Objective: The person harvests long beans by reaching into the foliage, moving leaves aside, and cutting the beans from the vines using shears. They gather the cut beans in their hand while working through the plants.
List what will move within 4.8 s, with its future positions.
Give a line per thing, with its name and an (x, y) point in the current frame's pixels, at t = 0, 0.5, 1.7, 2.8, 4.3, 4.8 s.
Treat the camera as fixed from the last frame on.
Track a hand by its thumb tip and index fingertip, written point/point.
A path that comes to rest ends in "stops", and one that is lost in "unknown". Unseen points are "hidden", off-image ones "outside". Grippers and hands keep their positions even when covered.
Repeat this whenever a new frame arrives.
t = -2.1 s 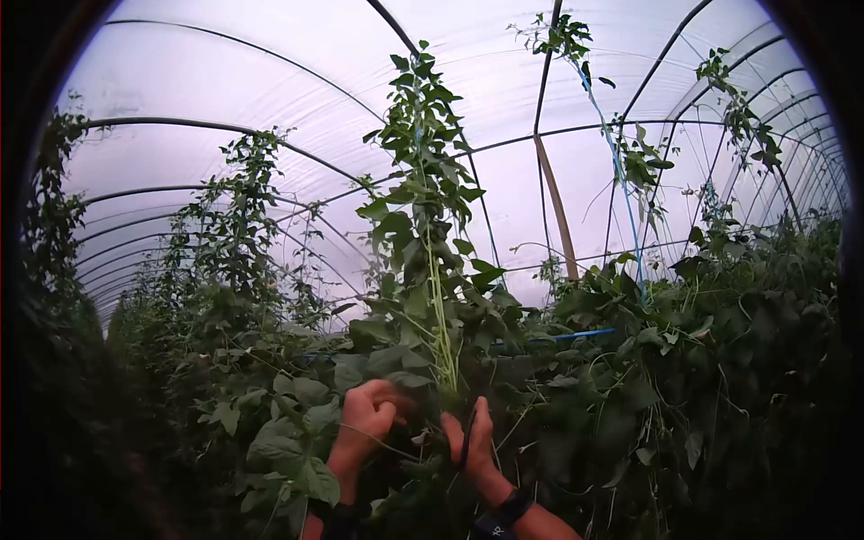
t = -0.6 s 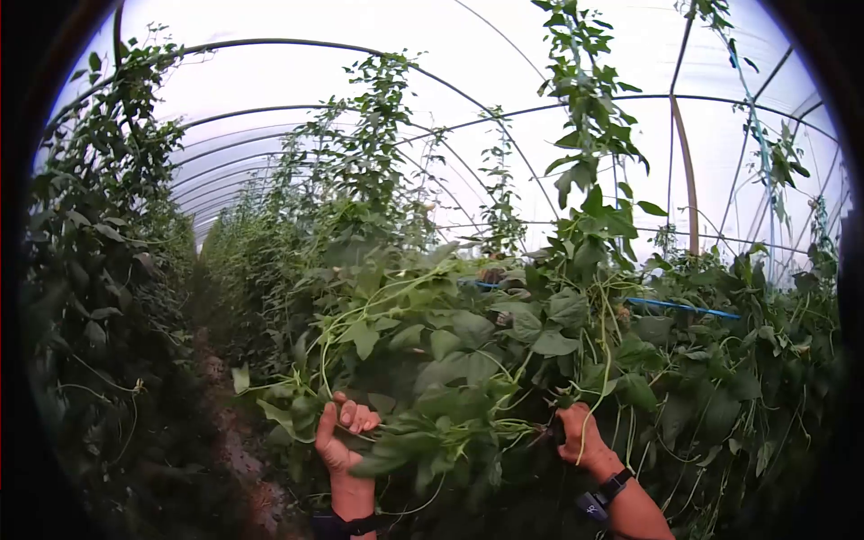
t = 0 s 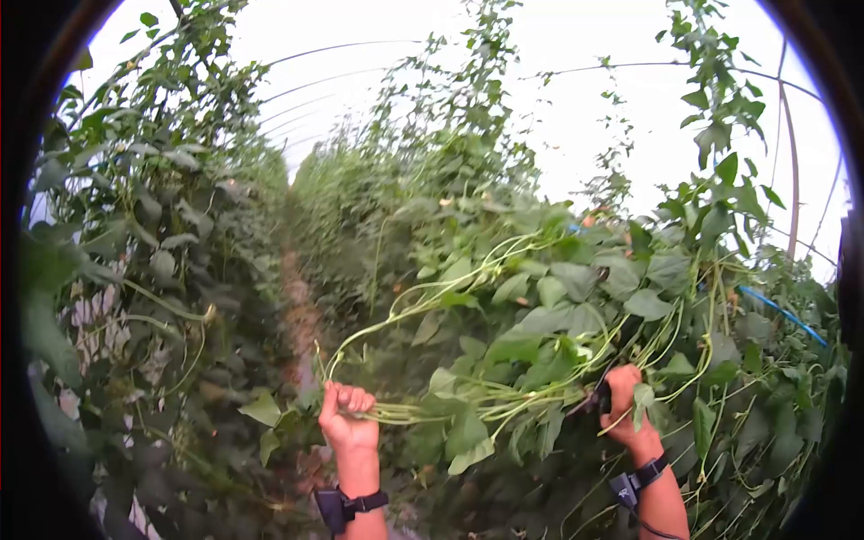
black shears: (598, 396) (618, 445) (456, 501) (557, 508) (564, 536) (698, 505)
bunch of long pale bean stems with leaves: (486, 402) (495, 379) (600, 409) stops
left hand: (325, 383)/(333, 393) (316, 414)/(326, 422) (322, 479)/(333, 494) (552, 504)/(559, 471) (473, 539)/(457, 536) (652, 405)/(668, 346)
right hand: (607, 403)/(608, 379) (578, 446)/(608, 417) (442, 499)/(460, 508) (548, 501)/(558, 505) (554, 528)/(566, 524) (678, 511)/(691, 511)

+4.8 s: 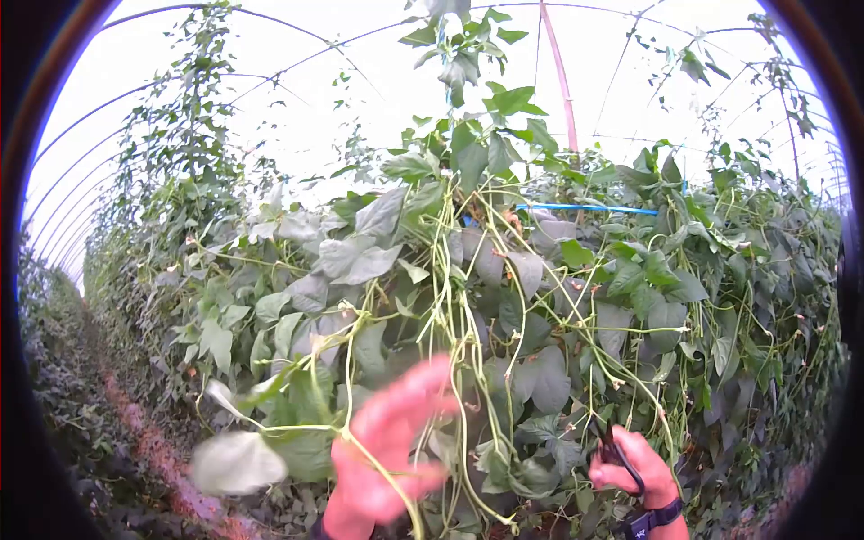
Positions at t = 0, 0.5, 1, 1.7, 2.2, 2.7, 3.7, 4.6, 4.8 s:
black shears: (610, 451) (564, 190) (473, 186) hidden hidden hidden (476, 124) (474, 139) (484, 137)
bunch of long pale bean stems with leaves: (439, 344) (448, 296) (454, 243) stops
leafy climbing bean vine: (466, 74) (466, 74) (466, 74) (481, 44) (467, 38) (458, 32) (458, 22) (445, 18) (433, 15)
left hand: (447, 466)/(428, 374) (457, 327)/(440, 285) (463, 332)/(444, 290) (478, 131)/(447, 123) (457, 146)/(443, 140) (446, 145)/(433, 140) (455, 140)/(440, 134) (427, 74)/(419, 85) (408, 71)/(399, 79)
right hand: (591, 472)/(607, 458) (536, 193)/(548, 178) (466, 192)/(475, 179) (472, 194)/(478, 183) (467, 196)/(476, 184) (486, 190)/(498, 173) (461, 132)/(467, 127) (454, 135)/(462, 136) (466, 145)/(464, 140)

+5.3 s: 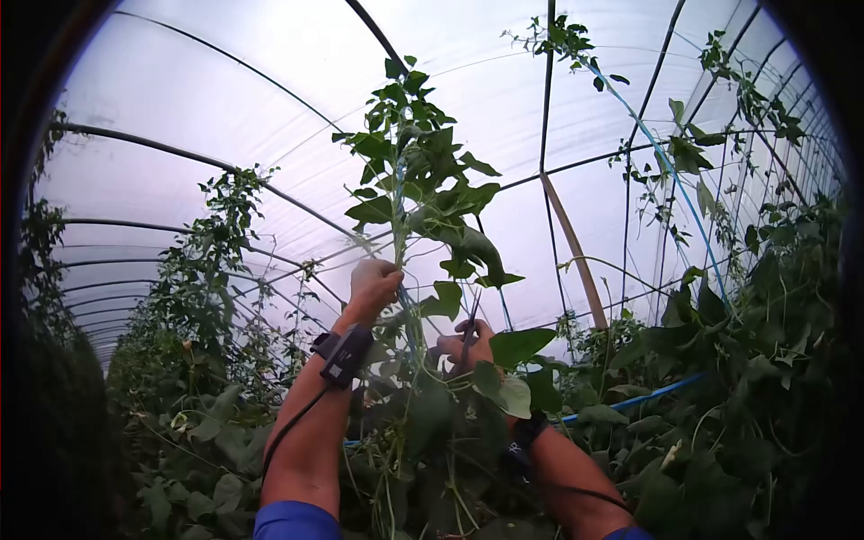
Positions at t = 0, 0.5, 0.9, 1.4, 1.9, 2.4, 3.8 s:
black shears: (470, 328) (437, 282) (420, 291) (416, 278) (415, 279) (423, 267) (432, 266)
left hand: (401, 274)/(400, 280) (415, 273)/(417, 279) (416, 274)/(419, 281) (411, 282)/(413, 287) (414, 281)/(417, 288) (410, 277)/(411, 290) (417, 278)/(410, 266)
right hand: (445, 342)/(458, 330) (423, 300)/(443, 283) (418, 290)/(435, 277) (411, 292)/(428, 280) (413, 286)/(420, 276) (412, 285)/(427, 263) (416, 282)/(432, 264)

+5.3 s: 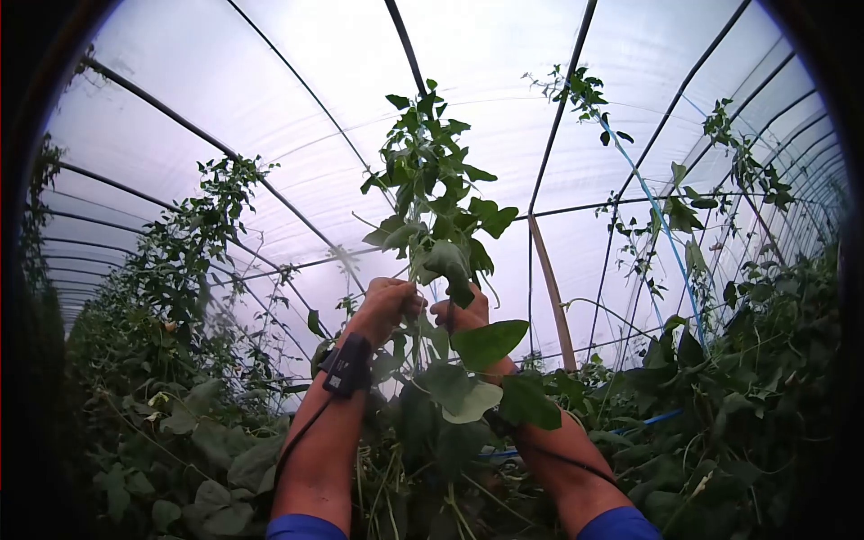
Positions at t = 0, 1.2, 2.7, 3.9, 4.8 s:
black shears: hidden hidden hidden (455, 300) (423, 285)
leafy climbing bean vine: (432, 216) (420, 189) (416, 223) (421, 226) (404, 219)
left hand: (412, 285)/(416, 298) (415, 275)/(418, 291) (427, 334)/(426, 340) (422, 354)/(424, 356) (423, 357)/(425, 361)
right hand: (432, 313)/(447, 292) (420, 239)/(417, 240) (443, 286)/(438, 289) (436, 289)/(459, 291) (413, 290)/(435, 277)

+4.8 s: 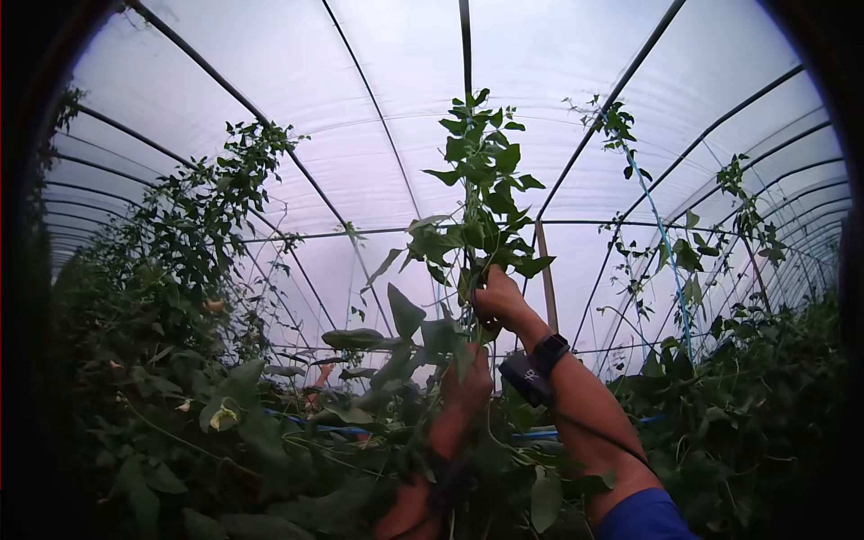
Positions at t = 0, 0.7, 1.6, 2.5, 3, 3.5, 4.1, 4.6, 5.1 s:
black shears: (479, 288) (495, 296) (533, 324) (520, 341) (507, 369) (523, 429) (554, 298) (493, 307) (529, 335)
leafy climbing bean vine: (475, 229) (477, 235) (493, 256) (507, 240) (508, 256) (495, 284) (493, 283) (481, 283) (502, 293)
left hand: (481, 350)/(479, 353) (487, 351)/(483, 348) (501, 386)/(498, 375) (519, 291)/(517, 290) (481, 311)/(501, 307) (478, 373)/(477, 354) (475, 358)/(483, 354) (484, 366)/(486, 355) (505, 409)/(499, 408)
right hand: (473, 292)/(487, 281) (474, 284)/(476, 286) (514, 317)/(518, 322) (515, 331)/(516, 334) (503, 372)/(505, 364) (514, 434)/(521, 417) (537, 288)/(537, 287) (479, 309)/(476, 297) (503, 335)/(499, 348)

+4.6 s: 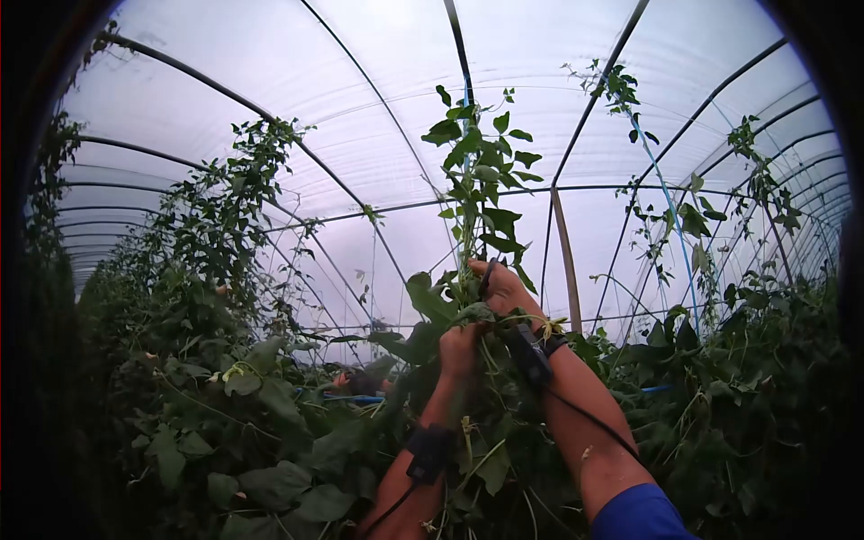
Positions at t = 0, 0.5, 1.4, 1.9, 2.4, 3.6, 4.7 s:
black shears: (486, 279) (517, 305) (519, 338) (508, 343) (506, 344) (507, 423) (476, 287)
leafy climbing bean vine: (473, 256) (490, 266) (494, 279) (493, 267) (493, 261) (476, 291) (467, 281)
left hand: (479, 336)/(481, 324) (495, 376)/(492, 375) (483, 429)/(482, 382) (499, 309)/(473, 317) (494, 333)/(505, 317) (465, 411)/(465, 387) (473, 364)/(473, 383)
right hand: (472, 281)/(470, 270) (492, 305)/(490, 318) (501, 333)/(497, 339) (494, 331)/(494, 333) (486, 344)/(500, 331) (481, 428)/(495, 408) (459, 289)/(491, 281)

